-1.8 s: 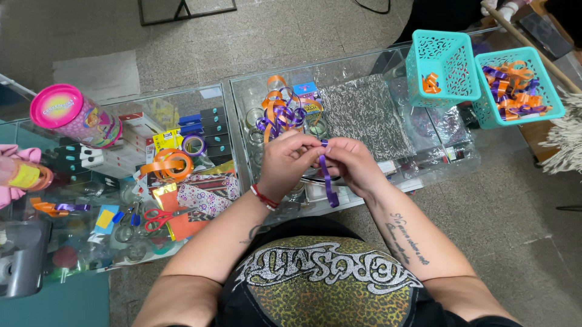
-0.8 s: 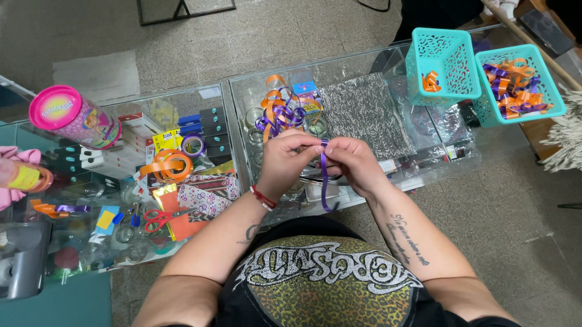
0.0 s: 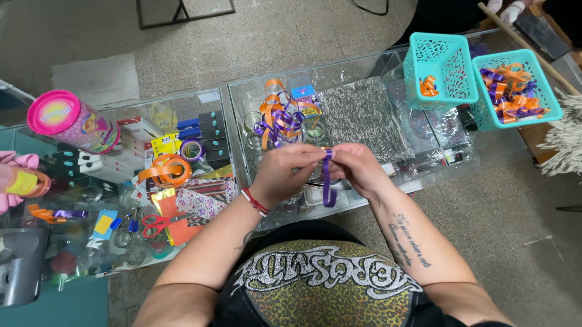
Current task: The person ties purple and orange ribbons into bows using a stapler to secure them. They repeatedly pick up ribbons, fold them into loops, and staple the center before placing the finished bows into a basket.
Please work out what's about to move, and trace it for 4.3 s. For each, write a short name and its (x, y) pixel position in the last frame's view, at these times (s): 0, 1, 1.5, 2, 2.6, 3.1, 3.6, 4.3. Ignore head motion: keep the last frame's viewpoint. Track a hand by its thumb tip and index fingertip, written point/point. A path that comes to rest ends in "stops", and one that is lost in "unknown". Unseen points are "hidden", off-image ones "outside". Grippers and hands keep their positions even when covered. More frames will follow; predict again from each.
purple ribbon strip: (327, 174) (305, 158) (299, 173) (301, 151) (311, 164) stops
left hand: (315, 160)/(327, 155) (300, 152)/(303, 151) (301, 161)/(306, 160) (298, 146)/(303, 145) (306, 163)/(309, 160) (305, 165)/(309, 166) (301, 165)/(306, 165) (306, 161)/(307, 156)
right hand: (328, 155)/(326, 158) (315, 163)/(311, 159) (311, 157)/(316, 161) (312, 163)/(311, 159) (316, 164)/(315, 175) (318, 156)/(315, 152) (312, 156)/(313, 150) (312, 162)/(313, 151)

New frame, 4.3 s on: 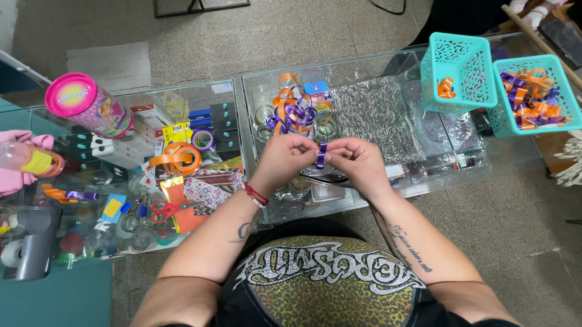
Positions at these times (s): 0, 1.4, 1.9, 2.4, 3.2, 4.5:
purple ribbon strip: (321, 155) (340, 160) (335, 158) (322, 160) (298, 152) (307, 164)
left hand: (317, 156)/(318, 150) (338, 158)/(339, 153) (333, 158)/(332, 152) (322, 161)/(322, 154) (297, 154)/(296, 150) (304, 163)/(309, 154)
right hand: (324, 157)/(325, 146) (341, 161)/(341, 152) (336, 156)/(338, 149) (325, 161)/(327, 151) (318, 194)/(322, 159) (330, 184)/(334, 163)

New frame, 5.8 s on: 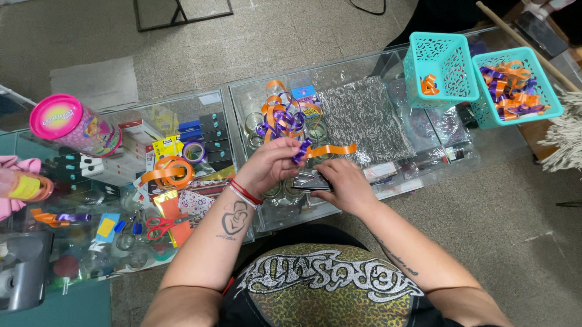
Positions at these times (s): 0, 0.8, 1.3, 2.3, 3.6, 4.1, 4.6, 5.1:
purple ribbon strip: (302, 151) (393, 133) (425, 77) hidden hidden hidden hidden (428, 79)
orange ribbon strip: hidden hidden hidden (294, 134) (314, 115) (319, 150) (315, 147) (312, 145)
left hand: (299, 150)/(300, 146) (366, 150)/(367, 145) (333, 141)/(337, 135) (261, 156)/(263, 149) (302, 143)/(307, 139) (311, 150)/(315, 146) (304, 144)/(312, 142) (313, 136)/(311, 130)
right hand: (314, 194)/(315, 168) (391, 138)/(394, 132) (428, 87)/(428, 80) (299, 142)/(299, 139) (374, 122)/(383, 92) (330, 142)/(316, 138) (329, 138)/(322, 138) (313, 145)/(312, 138)

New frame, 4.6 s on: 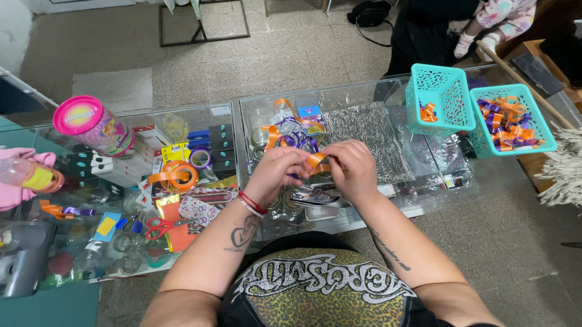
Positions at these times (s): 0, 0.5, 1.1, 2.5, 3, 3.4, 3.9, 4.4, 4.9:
orange ribbon strip: (316, 162) (313, 160) (323, 167) (308, 168) (310, 184) (313, 185) (308, 179) (307, 176) (313, 177)
left hand: (305, 158)/(313, 157) (314, 151)/(313, 145) (313, 160)/(320, 154) (300, 162)/(305, 157) (305, 178)/(307, 175) (307, 181)/(312, 179) (305, 177)/(308, 177) (301, 177)/(304, 176) (309, 175)/(311, 167)
right hand: (329, 154)/(323, 153) (314, 160)/(313, 153) (324, 157)/(320, 158) (319, 179)/(315, 173) (318, 174)/(317, 177) (319, 169)/(315, 173) (315, 167)/(317, 162) (314, 172)/(312, 161) (318, 175)/(319, 162)

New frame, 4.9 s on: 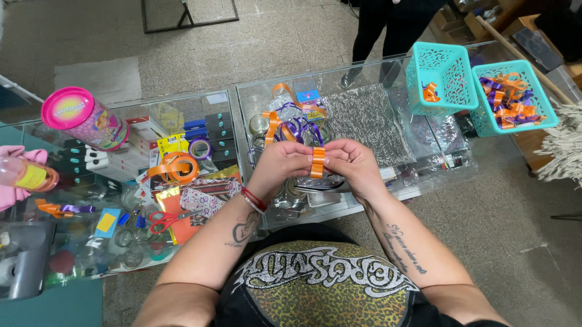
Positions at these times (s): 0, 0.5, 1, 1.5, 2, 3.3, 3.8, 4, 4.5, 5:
orange ribbon strip: (317, 163) (329, 163) (336, 158) (330, 159) (323, 162) (298, 160) (301, 163) (299, 161) (291, 153) (305, 158)
black and silver stapler: (319, 183) (319, 183) (319, 183) (319, 183) (319, 183) (324, 166) (323, 169) (320, 169) (315, 181) (319, 181)
left hand: (314, 160)/(314, 153) (325, 161)/(326, 151) (330, 158)/(331, 148) (328, 157)/(328, 150) (322, 161)/(323, 150) (296, 155)/(298, 150) (298, 161)/(300, 154) (295, 159)/(298, 153) (288, 151)/(290, 145) (301, 154)/(305, 149)
right hand: (322, 160)/(323, 147) (331, 160)/(334, 146) (338, 156)/(342, 142) (333, 159)/(336, 146) (326, 160)/(328, 148) (334, 171)/(321, 169) (323, 171)/(329, 178) (320, 171)/(323, 173) (316, 193)/(323, 169) (318, 192)/(324, 166)

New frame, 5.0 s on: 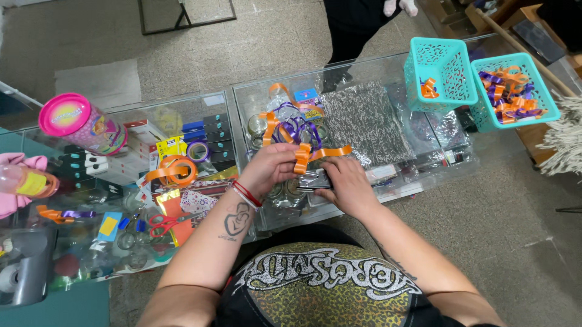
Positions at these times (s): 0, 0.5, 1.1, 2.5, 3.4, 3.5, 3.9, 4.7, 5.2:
orange ribbon strip: (302, 158) (371, 142) (430, 87) hidden hidden hidden hidden hidden hidden
orange ribbon strip: (331, 153) (331, 153) (331, 153) (309, 162) (314, 157) (312, 157) (313, 159) (320, 163) (317, 165)
left hand: (298, 154)/(301, 150) (346, 155)/(348, 141) (319, 152)/(323, 140) (287, 178)/(286, 175) (307, 165)/(307, 160) (308, 160)/(309, 156) (312, 151)/(310, 144) (316, 152)/(321, 144) (314, 154)/(318, 148)
right hand: (316, 193)/(322, 165) (371, 141)/(381, 124) (424, 90)/(426, 76) (321, 162)/(323, 164) (317, 156)/(314, 151) (315, 157)/(312, 153) (316, 157)/(312, 154) (324, 150)/(317, 152) (322, 152)/(317, 156)

